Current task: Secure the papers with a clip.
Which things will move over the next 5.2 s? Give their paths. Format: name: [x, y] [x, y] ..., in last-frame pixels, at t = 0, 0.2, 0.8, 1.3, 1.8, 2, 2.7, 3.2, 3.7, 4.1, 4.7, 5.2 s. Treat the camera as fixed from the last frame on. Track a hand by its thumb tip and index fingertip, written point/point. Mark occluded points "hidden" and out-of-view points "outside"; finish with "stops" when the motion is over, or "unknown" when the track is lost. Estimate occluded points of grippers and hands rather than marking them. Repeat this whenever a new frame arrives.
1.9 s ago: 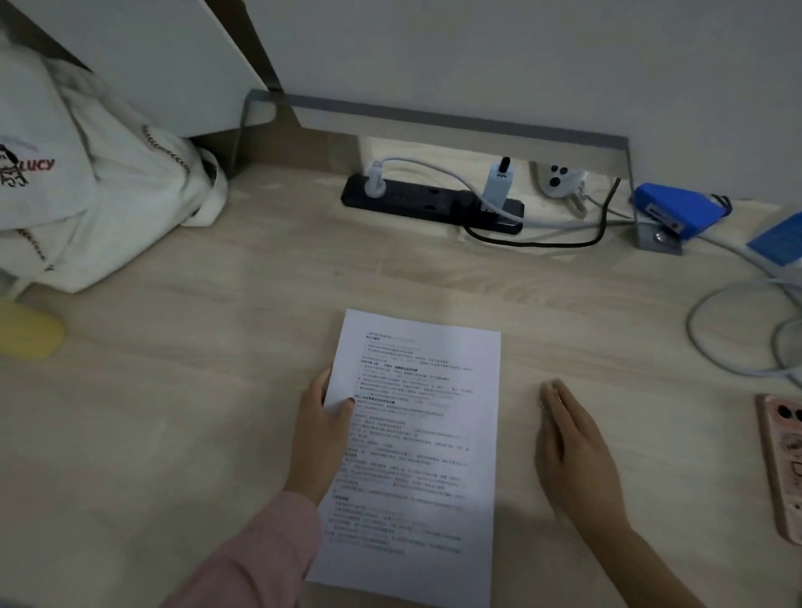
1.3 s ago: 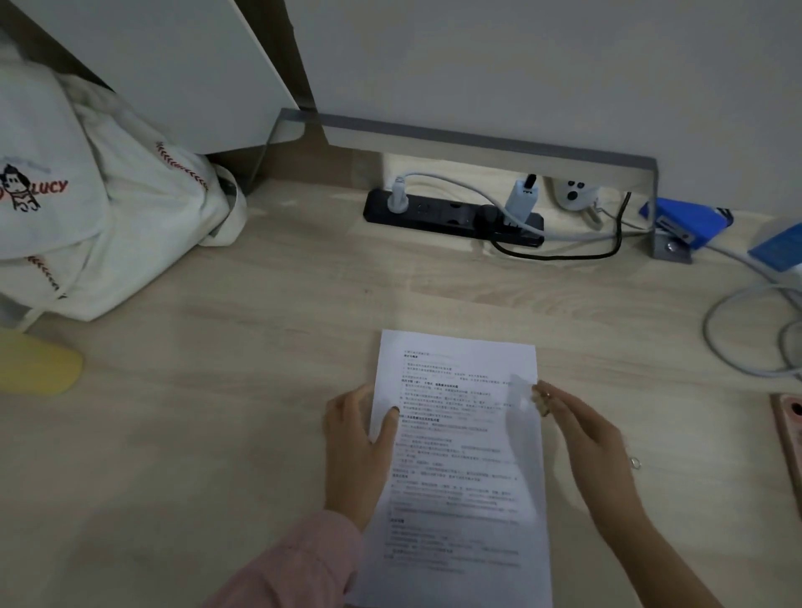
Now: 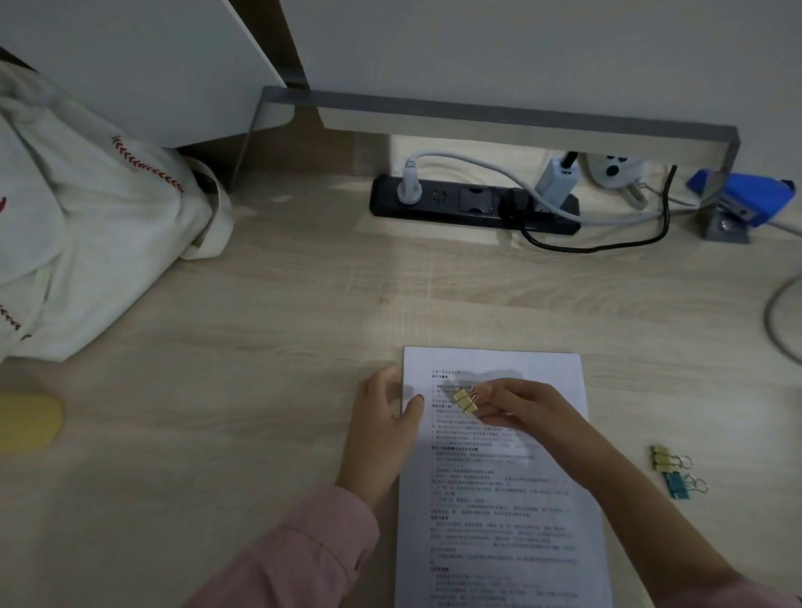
stack of printed white papers: [497, 484] [498, 484] [499, 481] [498, 480] [499, 469] [500, 468] [498, 461] [497, 464] [499, 477] [500, 488] [498, 480] [498, 480]
yellow binder clip: [465, 400] [464, 399] [462, 400] [464, 396] [426, 345] [425, 342] [418, 349] [419, 349] stops
yellow binder clip: [663, 459] [663, 459] [663, 459] [663, 459] [663, 459] [663, 459] [663, 459] [663, 459] [663, 459] [665, 461] [577, 414] [499, 400]
left hand: [418, 390]/[412, 364] [410, 390]/[411, 380] [418, 364]/[409, 371] [417, 362]/[414, 371] [417, 359]/[418, 365] [417, 359]/[420, 360] [418, 360]/[414, 365] [417, 362]/[411, 365] [419, 382]/[409, 341] [447, 432]/[453, 382] [459, 415]/[464, 393] [497, 390]/[506, 393]
right hand: [479, 387]/[464, 395] [477, 387]/[462, 395] [474, 388]/[461, 396] [469, 383]/[462, 385] [432, 337]/[427, 335] [429, 333]/[422, 329] [419, 332]/[409, 328] [420, 329]/[411, 332] [552, 384]/[531, 381] [672, 456]/[686, 455] [593, 409]/[584, 417] [505, 381]/[487, 404]

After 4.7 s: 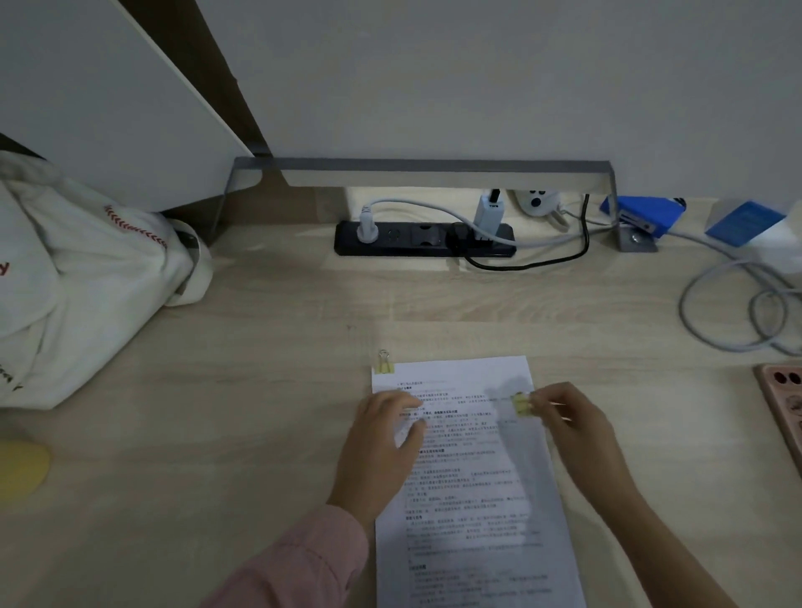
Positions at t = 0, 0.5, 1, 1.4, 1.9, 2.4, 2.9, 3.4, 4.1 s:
yellow binder clip: [523, 404] [453, 397] [455, 358] [453, 357] [453, 360] [450, 365] hidden hidden hidden
teal binder clip: [592, 444] [592, 444] [592, 444] [592, 444] [592, 444] [592, 444] [592, 444] [584, 410] [490, 357]
left hand: [422, 416]/[425, 397] [450, 388]/[457, 389] [430, 362]/[426, 346] [437, 373]/[434, 360] [440, 365]/[442, 364] [436, 365]/[438, 362] [490, 368]/[483, 348] [493, 375]/[492, 357] [496, 377]/[497, 376]
right hand: [535, 397]/[528, 406] [455, 379]/[444, 403] [459, 362]/[456, 358] [450, 349]/[443, 351] [445, 348]/[440, 353] [449, 348]/[439, 349] [608, 432]/[626, 452] [586, 404]/[588, 423] [488, 372]/[495, 359]

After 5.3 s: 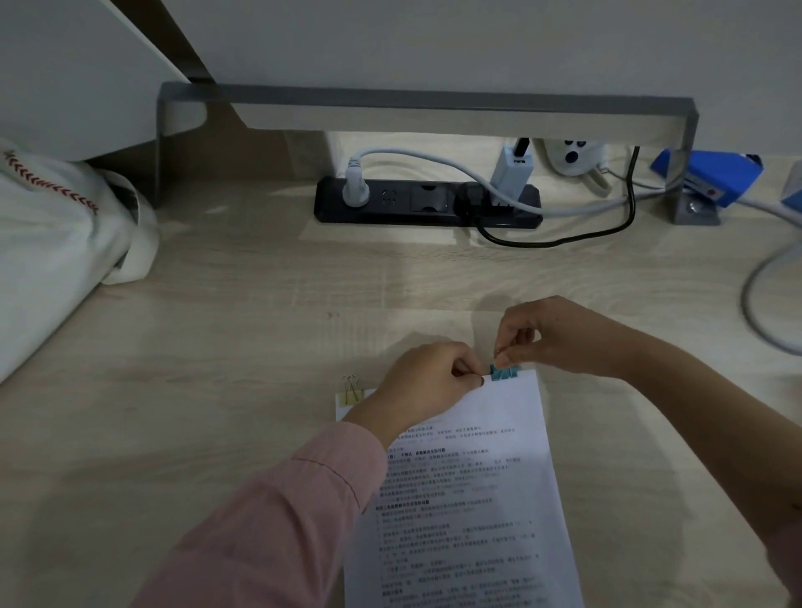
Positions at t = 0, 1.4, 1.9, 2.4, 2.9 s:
stack of printed white papers: [455, 508] [445, 502] [369, 449] [236, 383] [237, 368]
yellow binder clip: [352, 396] [352, 396] [236, 350] [114, 261] [121, 249]
teal binder clip: [504, 372] [497, 370] [416, 300] [298, 249] [302, 249]
left hand: [478, 375]/[483, 371] [465, 367]/[470, 364] [373, 317]/[384, 296] [228, 438]/[206, 403] [216, 429]/[195, 387]
right hand: [494, 363]/[497, 362] [486, 359]/[476, 353] [453, 459]/[439, 433] [292, 403]/[319, 349] [278, 434]/[303, 373]

